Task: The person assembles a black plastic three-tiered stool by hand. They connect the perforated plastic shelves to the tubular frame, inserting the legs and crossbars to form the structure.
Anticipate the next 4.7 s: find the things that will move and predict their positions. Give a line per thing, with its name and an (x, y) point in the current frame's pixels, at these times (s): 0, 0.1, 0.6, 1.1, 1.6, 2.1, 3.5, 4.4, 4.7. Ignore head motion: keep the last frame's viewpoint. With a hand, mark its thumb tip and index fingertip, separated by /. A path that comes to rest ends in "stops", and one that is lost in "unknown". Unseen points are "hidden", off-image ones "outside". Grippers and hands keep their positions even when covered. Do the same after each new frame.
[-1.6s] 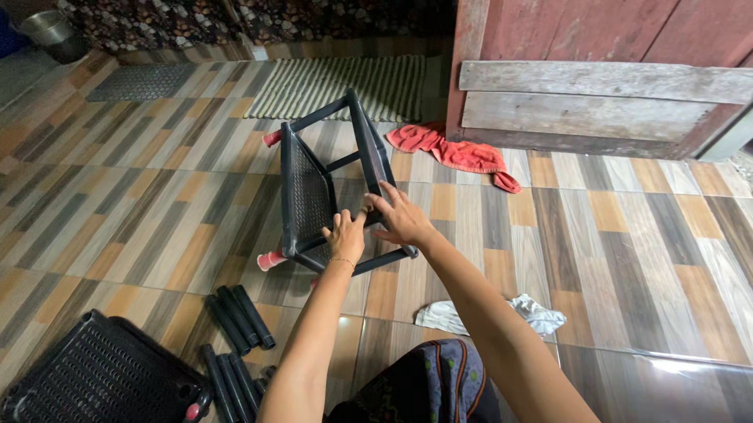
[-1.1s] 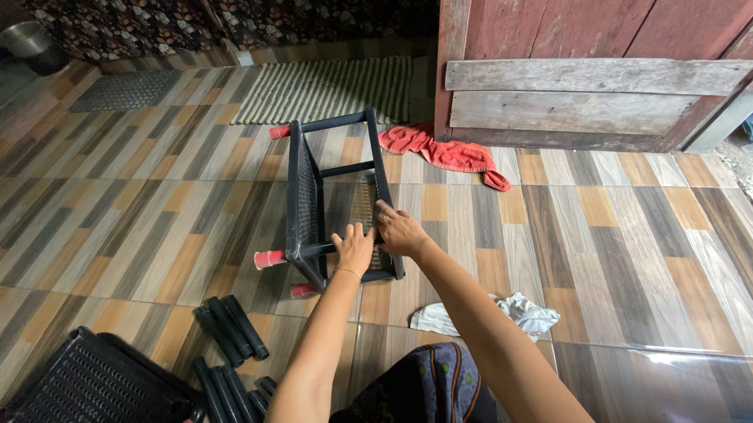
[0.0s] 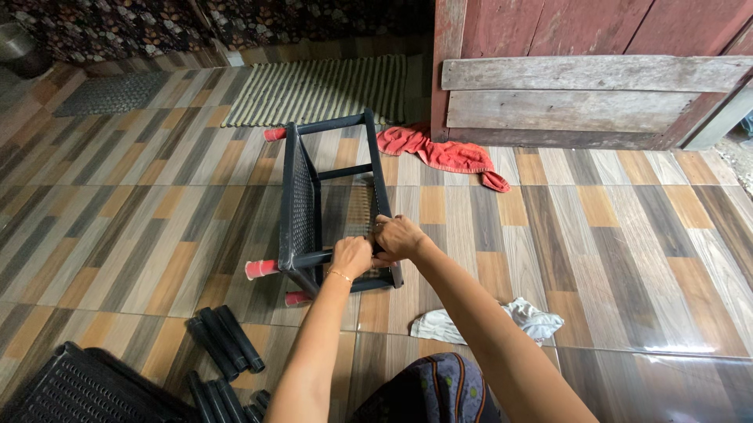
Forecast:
black plastic shelf stool with red feet: (329, 206) (332, 203) (332, 203) (327, 203) (323, 206) (302, 223) (298, 244) (291, 242) (288, 237)
left hand: (393, 267)/(366, 246) (391, 270)/(366, 246) (387, 269)/(362, 248) (392, 266)/(365, 250) (382, 256)/(359, 238) (347, 201)/(320, 177) (321, 166)/(305, 160) (313, 153)/(306, 150) (311, 153)/(301, 149)
right hand: (379, 254)/(390, 241) (379, 254)/(389, 241) (380, 255)/(387, 243) (380, 248)/(389, 238) (380, 247)/(373, 218) (345, 191)/(329, 159) (315, 139)/(336, 141) (310, 131)/(330, 135) (308, 125)/(327, 130)

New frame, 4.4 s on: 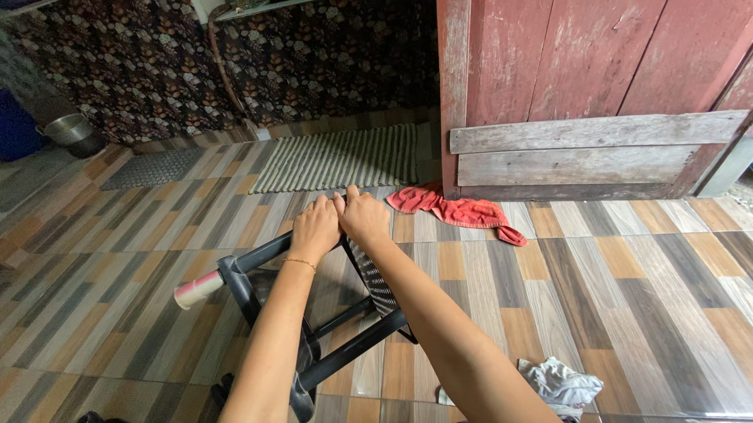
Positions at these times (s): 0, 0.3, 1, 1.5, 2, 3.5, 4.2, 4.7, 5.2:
black plastic shelf stool with red feet: (315, 300) (312, 295) (308, 287) (299, 281) (291, 262) (299, 272) (306, 271) stops
left hand: (337, 214)/(330, 212) (335, 215)/(326, 211) (335, 207)/(318, 192) (399, 307)/(383, 282) (371, 267)/(357, 260) (372, 268)/(339, 253) (305, 304)/(303, 302) (301, 335)/(281, 338) (268, 297)/(261, 310)
right hand: (335, 195)/(353, 198) (333, 190)/(349, 194) (332, 182)/(351, 189) (326, 183)/(346, 177) (338, 215)/(353, 198) (350, 219)/(364, 204) (379, 213)/(371, 213) (382, 311)/(382, 292) (362, 267)/(375, 268)

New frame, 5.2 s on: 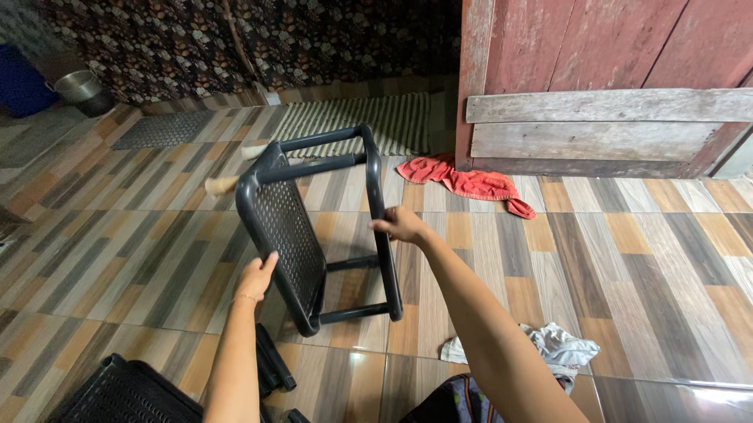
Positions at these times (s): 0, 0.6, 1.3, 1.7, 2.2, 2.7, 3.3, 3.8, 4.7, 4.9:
black plastic shelf stool with red feet: (315, 226) (321, 228) (328, 213) (330, 224) (334, 236) (333, 231) (329, 230) (332, 231) (312, 235) (309, 234)
left hand: (279, 252)/(272, 265) (289, 260)/(262, 247) (300, 268)/(275, 264) (300, 257)/(278, 261) (299, 255)/(277, 260) (392, 281)/(378, 257) (390, 276)/(376, 279) (393, 274)/(374, 266) (368, 204)/(340, 193) (394, 252)/(373, 249)
right hand: (371, 226)/(383, 229) (368, 220)/(384, 202) (371, 240)/(389, 225) (374, 231)/(389, 228) (371, 229)/(385, 230) (369, 236)/(388, 234) (375, 233)/(389, 238) (372, 224)/(390, 224) (374, 242)/(380, 215) (369, 237)/(382, 205)

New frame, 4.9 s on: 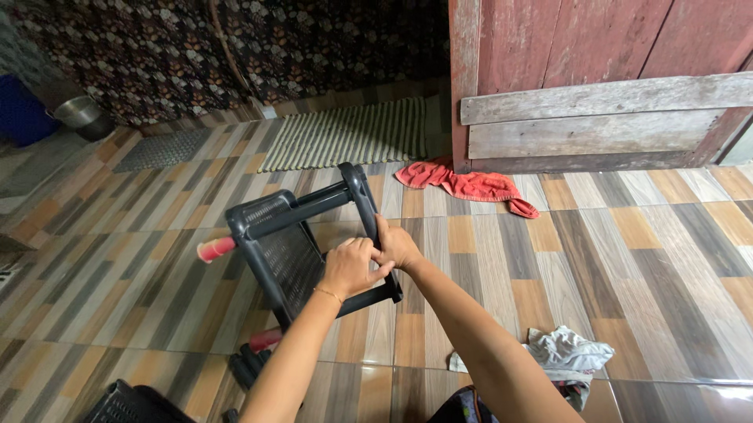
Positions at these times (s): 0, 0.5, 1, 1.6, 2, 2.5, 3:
black plastic shelf stool with red feet: (306, 247) (312, 234) (304, 231) (308, 238) stops
left hand: (393, 261)/(371, 259) (394, 290)/(376, 276) (385, 253)/(373, 244) (374, 244)/(349, 232) (373, 238)/(351, 226) (374, 235)/(344, 230) (375, 235)/(342, 233)
right hand: (367, 246)/(379, 213) (369, 226)/(380, 201) (357, 210)/(374, 172) (351, 202)/(364, 178) (357, 202)/(369, 195) (357, 200)/(369, 191) (358, 201)/(369, 188)

